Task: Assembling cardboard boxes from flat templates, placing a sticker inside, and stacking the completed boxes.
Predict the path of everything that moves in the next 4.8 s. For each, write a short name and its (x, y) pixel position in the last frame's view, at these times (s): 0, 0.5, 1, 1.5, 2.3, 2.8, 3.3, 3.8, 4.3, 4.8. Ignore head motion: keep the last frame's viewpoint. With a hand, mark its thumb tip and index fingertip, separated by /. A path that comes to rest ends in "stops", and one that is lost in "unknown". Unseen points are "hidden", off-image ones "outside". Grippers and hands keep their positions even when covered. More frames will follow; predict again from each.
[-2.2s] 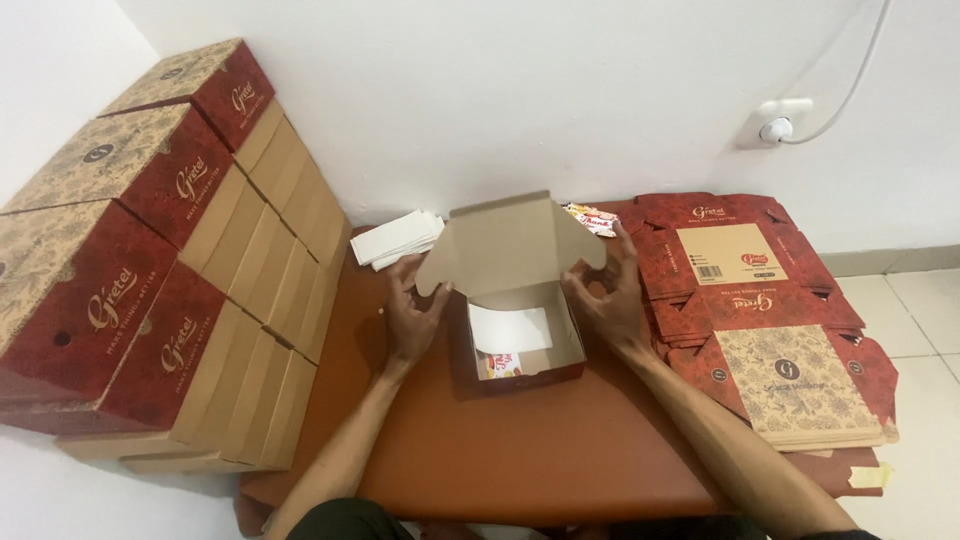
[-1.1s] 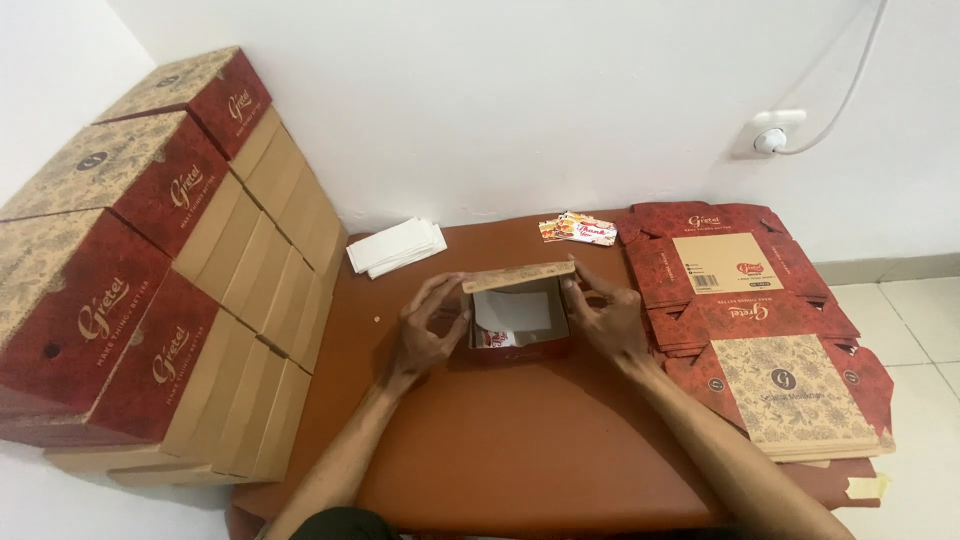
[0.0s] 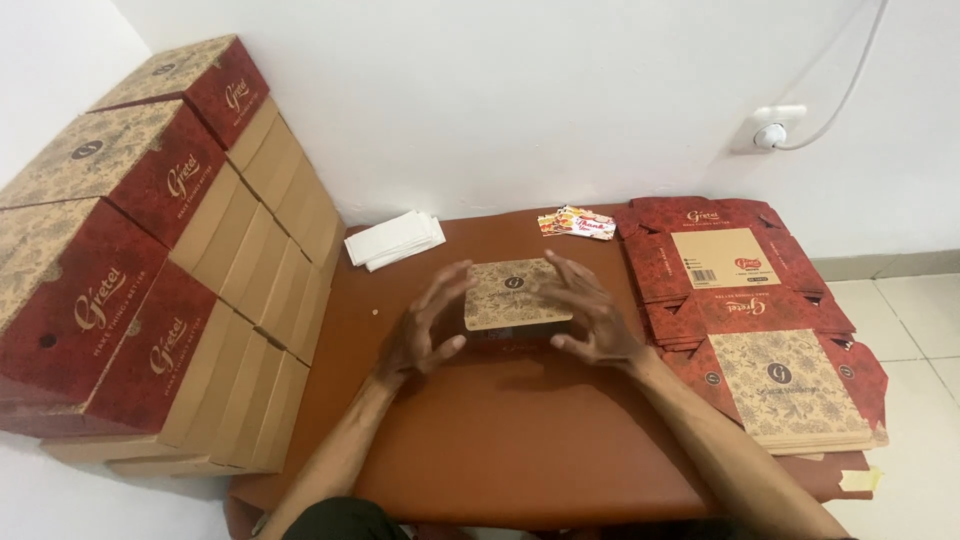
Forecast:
small red and tan cardboard box: (516, 305) (512, 302) (512, 303) (511, 304) (491, 284) (487, 288) (490, 295) (488, 295) (470, 302) (471, 301)
stack of white papers: (394, 240) (394, 240) (394, 240) (394, 240) (394, 240) (394, 240) (394, 240) (394, 240) (397, 242) (437, 239)
left hand: (464, 342)/(478, 283) (483, 335)/(497, 320) (486, 341)/(496, 326) (495, 363)/(504, 310) (488, 345)/(455, 271) (478, 349)/(446, 273) (482, 363)/(459, 275) (483, 360)/(464, 278) (385, 254)/(346, 233) (425, 247)/(409, 248)
right hand: (549, 340)/(531, 295) (535, 328)/(522, 318) (529, 335)/(523, 323) (524, 335)/(520, 326) (542, 304)/(538, 268) (529, 325)/(530, 269) (532, 319)/(529, 270) (532, 321)/(530, 270) (528, 324)/(516, 278) (527, 325)/(516, 285)

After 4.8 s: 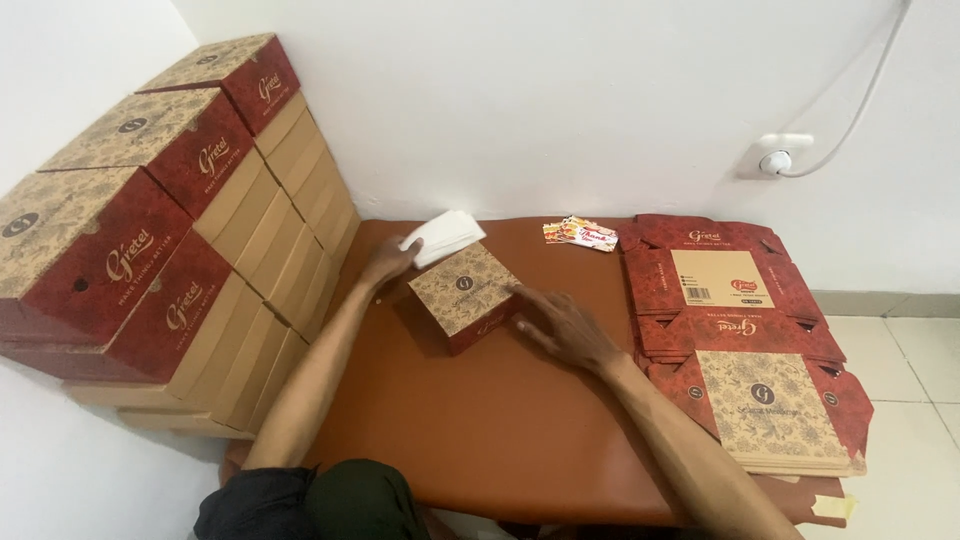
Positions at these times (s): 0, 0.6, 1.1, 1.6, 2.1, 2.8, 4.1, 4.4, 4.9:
small red and tan cardboard box: (465, 295) (425, 319) (369, 249) (372, 227) stops
stack of white papers: (442, 237) (461, 232) stops
left hand: (430, 243)/(416, 244) (436, 378)/(431, 300) (402, 258)/(387, 231) (404, 238)/(387, 215) (464, 256)/(443, 204) (498, 328)/(503, 302) (486, 291)/(478, 260) (477, 311)/(476, 283) (470, 316)/(473, 287)
right hand: (516, 324)/(510, 285) (517, 339)/(502, 299) (512, 340)/(502, 297) (510, 336)/(501, 309) (511, 326)/(509, 291) (515, 320)/(522, 313) (531, 307)/(537, 305) (551, 300)/(558, 299) (559, 301)/(561, 297)

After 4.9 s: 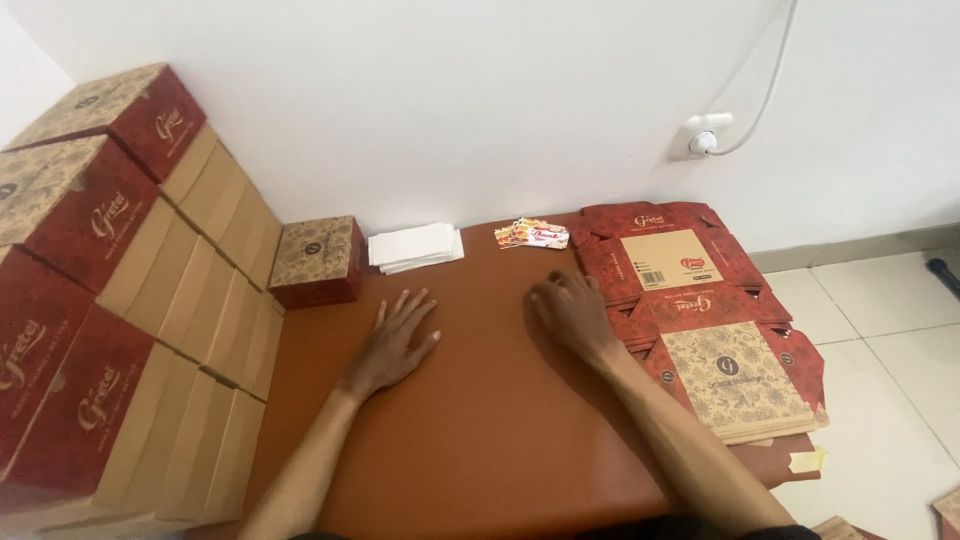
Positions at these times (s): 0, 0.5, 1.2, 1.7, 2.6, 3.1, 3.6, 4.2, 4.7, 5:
flat red and tan box template: (696, 314) (695, 311) (698, 311) (694, 311) (713, 297) (711, 300) (599, 230) (500, 298) (475, 296) (477, 302)
left hand: (438, 336)/(436, 305) (435, 336)/(436, 304) (430, 320)/(436, 304) (429, 317)/(434, 303) (427, 322)/(433, 305) (429, 322)/(434, 305) (425, 317)/(429, 295) (438, 337)/(435, 298) (416, 311)/(404, 287) (427, 327)/(407, 289)
right hand: (525, 305)/(526, 300) (585, 290)/(600, 271) (615, 262)/(614, 255) (619, 263)/(619, 253) (659, 262)/(664, 236) (649, 242)/(652, 212) (667, 168)/(669, 190) (542, 255)/(547, 271) (547, 248)/(556, 243) (529, 285)/(545, 257)

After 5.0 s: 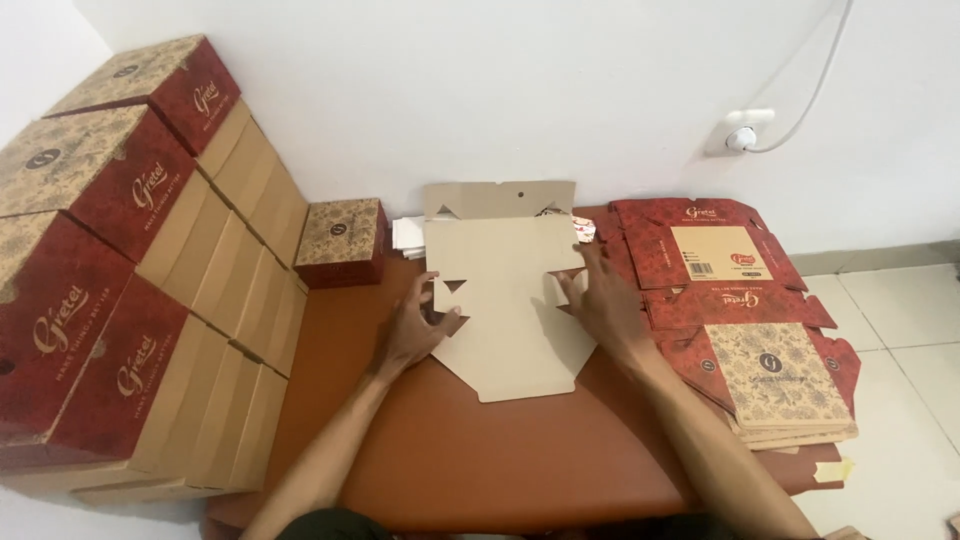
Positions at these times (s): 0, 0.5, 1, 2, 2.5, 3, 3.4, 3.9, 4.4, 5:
left hand: (453, 315)/(434, 276) (467, 321)/(466, 285) (487, 346)/(487, 310) (467, 318)/(458, 300) (459, 326)/(452, 314) (455, 312)/(457, 306) (491, 349)/(487, 321) (497, 362)/(505, 330) (466, 369)/(440, 356) (499, 400)/(468, 377)
right hand: (559, 276)/(576, 248) (563, 294)/(578, 256) (539, 288)/(533, 265) (575, 295)/(557, 281) (565, 286)/(569, 267) (524, 326)/(512, 308) (523, 325)/(510, 295) (512, 319)/(507, 303) (542, 307)/(560, 328) (547, 401)/(540, 342)

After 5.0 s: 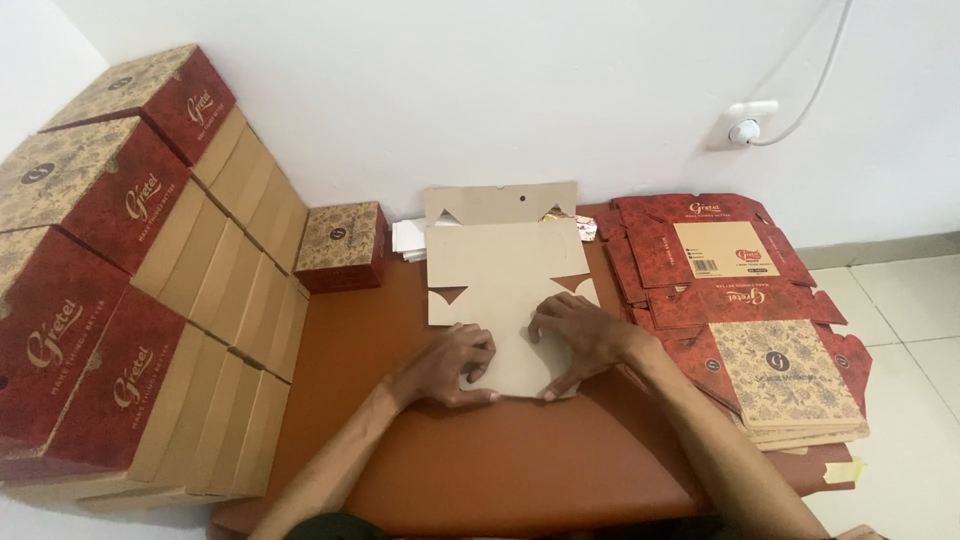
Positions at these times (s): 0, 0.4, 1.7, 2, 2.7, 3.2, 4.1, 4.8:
flat red and tan box template: (509, 295) (508, 297) (522, 306) (529, 321) (512, 333) (512, 325) (513, 314) (515, 330)
left hand: (499, 404)/(467, 382) (509, 394)/(472, 382) (465, 343)/(440, 270) (476, 333)/(468, 296) (490, 367)/(462, 296) (481, 356)/(454, 287) (468, 328)/(459, 321) (446, 371)/(481, 343)
right hand: (547, 405)/(540, 344) (535, 394)/(537, 343) (566, 283)/(563, 281) (557, 294)/(573, 267) (505, 342)/(523, 289) (519, 320)/(538, 261) (572, 267)/(560, 279) (545, 321)/(540, 309)

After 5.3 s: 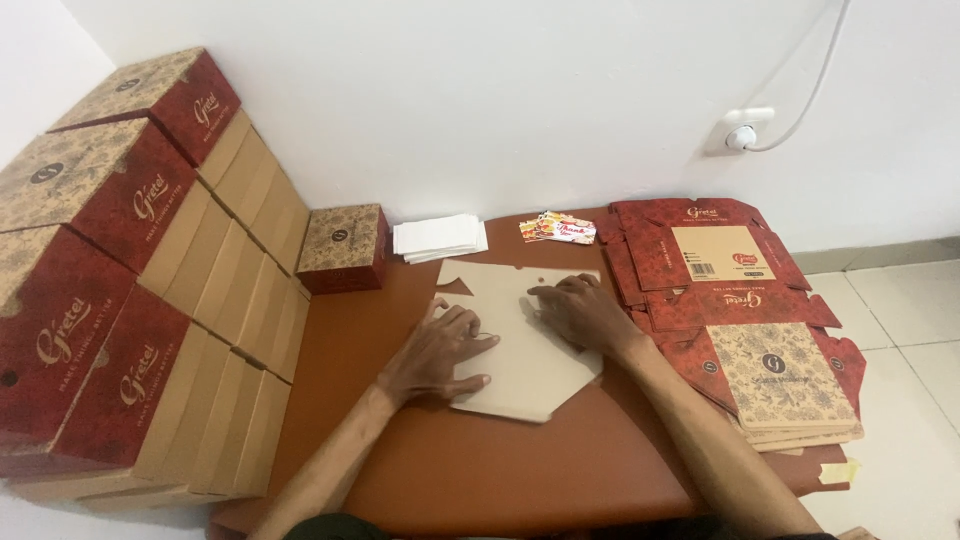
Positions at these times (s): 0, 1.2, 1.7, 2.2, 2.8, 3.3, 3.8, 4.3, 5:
flat red and tan box template: (514, 337) (501, 386) (502, 357) (502, 349) stops
left hand: (485, 382)/(490, 347) (467, 387)/(513, 360) (478, 340)/(497, 328) (495, 404)/(506, 362) (495, 392)/(509, 354) (442, 322)/(437, 324) (438, 307)/(432, 305) (474, 356)/(475, 339) (479, 405)/(486, 337)
right hand: (540, 314)/(532, 293) (523, 381)/(511, 306) (551, 293)/(567, 251) (548, 297)/(557, 296) (527, 312)/(519, 306) (521, 354)/(520, 334) (524, 362)/(517, 330) (508, 361)/(510, 334) (516, 358)/(517, 335)

